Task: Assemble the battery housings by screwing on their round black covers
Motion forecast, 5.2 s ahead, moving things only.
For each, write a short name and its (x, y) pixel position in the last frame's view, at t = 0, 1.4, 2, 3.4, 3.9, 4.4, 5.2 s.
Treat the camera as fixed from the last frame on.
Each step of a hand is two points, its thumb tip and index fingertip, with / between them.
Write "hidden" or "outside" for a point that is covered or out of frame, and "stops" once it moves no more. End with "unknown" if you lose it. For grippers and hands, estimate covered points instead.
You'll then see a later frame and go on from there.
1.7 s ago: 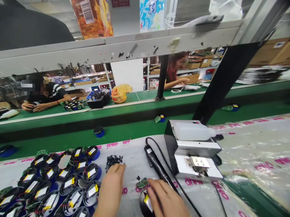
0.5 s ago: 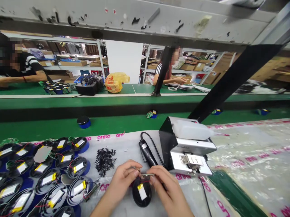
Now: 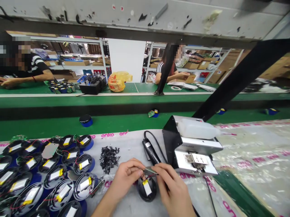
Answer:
left hand: (146, 171)/(145, 168) (137, 163)/(136, 161) (140, 167)/(141, 163) (153, 177)/(153, 175) (147, 177)/(152, 170) (148, 171)/(151, 171) (150, 175)/(150, 171)
right hand: (161, 175)/(152, 170) (145, 182)/(140, 170) (154, 180)/(142, 165) (157, 196)/(152, 178) (153, 190)/(143, 178) (152, 189)/(143, 177) (153, 187)/(146, 177)

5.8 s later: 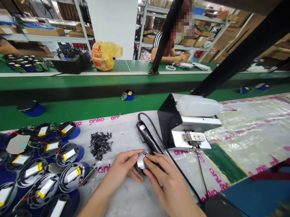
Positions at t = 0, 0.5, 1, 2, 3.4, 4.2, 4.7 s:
round black cover: hidden hidden hidden hidden (276, 197) (162, 171) (148, 168)
left hand: (145, 155)/(146, 152) (146, 158)/(145, 150) (150, 156)/(146, 152) (150, 162)/(146, 152) unknown
right hand: (150, 168)/(142, 160) (150, 166)/(142, 160) (150, 167)/(142, 161) (151, 165)/(146, 157) (247, 179)/(261, 186) (160, 181)/(163, 160) (151, 179)/(147, 156)

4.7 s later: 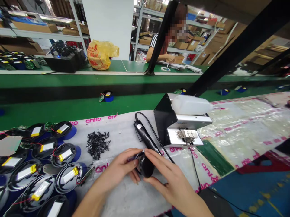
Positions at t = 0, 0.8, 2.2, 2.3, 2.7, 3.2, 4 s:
round battery housing with wired circuit board: (141, 165) (140, 165) (146, 163) (147, 163) (147, 164) (147, 162) (148, 168)
black electric screwdriver: (146, 138) (146, 138) (262, 171) (250, 170) (212, 169) (283, 161) (242, 155)
left hand: (144, 161)/(146, 154) (146, 165)/(149, 155) (151, 160)/(150, 153) (151, 159)/(151, 154) (150, 161)/(153, 155) (149, 160)/(151, 150) (159, 187)/(156, 157)
right hand: (148, 176)/(145, 153) (152, 171)/(142, 155) unknown

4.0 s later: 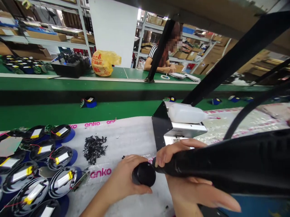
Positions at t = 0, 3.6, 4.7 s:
round battery housing with wired circuit board: (143, 175) (24, 121) (11, 114)
round black cover: (146, 174) (16, 115) (5, 108)
black electric screwdriver: (222, 163) hidden (162, 175)
left hand: (152, 196)/(151, 164) (64, 123)/(61, 109) (117, 202)/(130, 160)

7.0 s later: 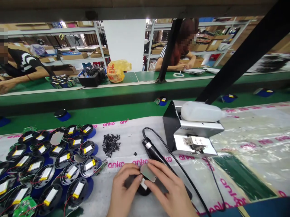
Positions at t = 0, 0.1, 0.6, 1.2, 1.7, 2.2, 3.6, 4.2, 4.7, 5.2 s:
left hand: (140, 174)/(142, 177) (140, 174)/(142, 176) (118, 154)/(122, 153) (112, 156)/(121, 152) (132, 173)/(128, 163) (130, 174)/(128, 166) (143, 194)/(144, 165) (141, 174)/(144, 167) (139, 176)/(144, 166) (137, 172)/(144, 166)
right hand: (149, 180)/(146, 165) (149, 180)/(145, 164) (147, 179)/(140, 163) (152, 180)/(143, 165) (145, 185)/(139, 171) (144, 186)/(137, 174) (151, 184)/(143, 167) (153, 191)/(147, 174) (149, 190)/(137, 176) (148, 190)/(135, 177)

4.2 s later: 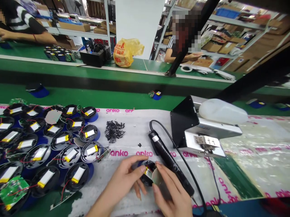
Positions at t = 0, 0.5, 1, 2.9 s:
left hand: (150, 167)/(149, 159) (147, 168)/(148, 157) (144, 164)/(148, 158) unknown
right hand: (158, 183)/(155, 167) (153, 182)/(145, 167) (154, 182)/(142, 169) (217, 116)/(218, 112)

